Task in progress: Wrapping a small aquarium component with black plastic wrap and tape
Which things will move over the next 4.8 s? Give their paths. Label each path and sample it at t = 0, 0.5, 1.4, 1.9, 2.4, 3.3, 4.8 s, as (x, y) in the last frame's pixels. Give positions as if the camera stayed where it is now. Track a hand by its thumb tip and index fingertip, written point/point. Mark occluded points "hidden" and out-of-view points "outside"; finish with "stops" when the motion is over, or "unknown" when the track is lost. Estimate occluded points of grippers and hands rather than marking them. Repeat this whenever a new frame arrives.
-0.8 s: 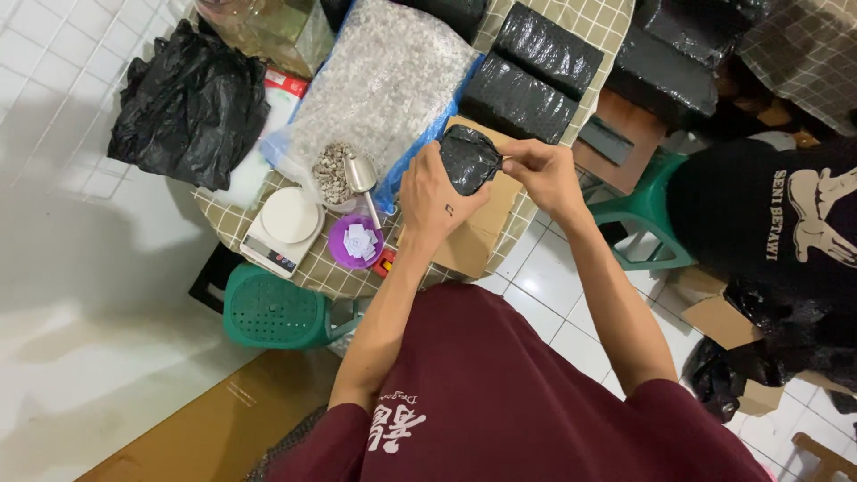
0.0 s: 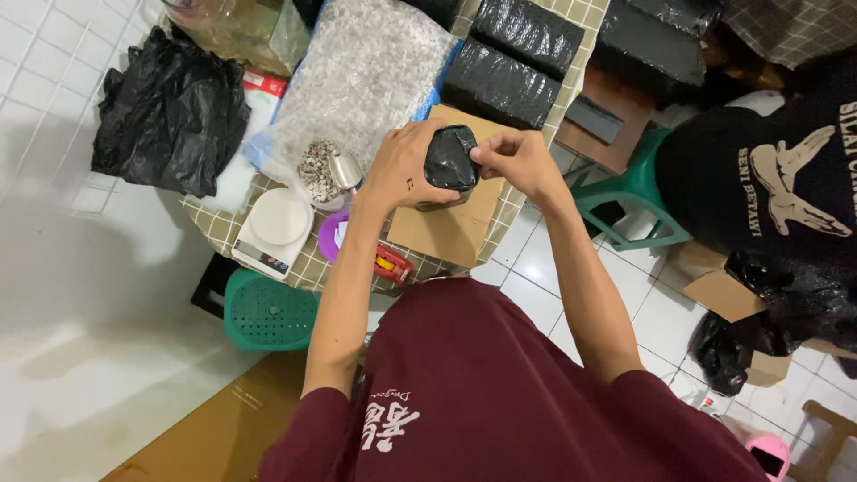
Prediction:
black plastic-wrapped box: (451, 161) (450, 160) (452, 153) (447, 153) (450, 154) (451, 155) (434, 164)
left hand: (458, 200)/(448, 127) (454, 196)/(445, 126) (478, 163)/(443, 128) (472, 158)/(441, 127) (468, 164)/(442, 130) (474, 162)/(440, 130) (447, 218)/(387, 132)
right hand: (472, 156)/(477, 154) (474, 147)/(477, 148) (463, 136)/(473, 144) (467, 129)/(465, 128) (464, 131)/(464, 132) (459, 120)/(465, 131) (501, 142)/(472, 129)

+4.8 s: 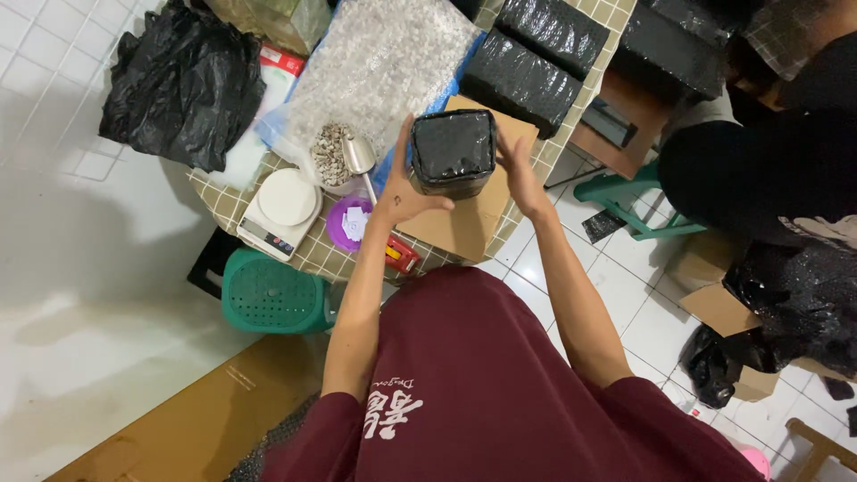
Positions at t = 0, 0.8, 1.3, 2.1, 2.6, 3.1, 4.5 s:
black plastic-wrapped box: (453, 151) (462, 133) (516, 88) (515, 144) (514, 192) (499, 77) outside
left hand: (461, 208)/(407, 115) (391, 98)/(437, 93) (441, 109)/(436, 116) (464, 143)/(436, 92) (473, 176)/(484, 95) (466, 175)/(429, 139) (473, 176)/(442, 140)
right hand: (525, 132)/(493, 119) (531, 165)/(494, 161) (555, 146)/(518, 141) (590, 183)/(631, 166) (528, 231)/(534, 138) (511, 119)/(515, 25) outside

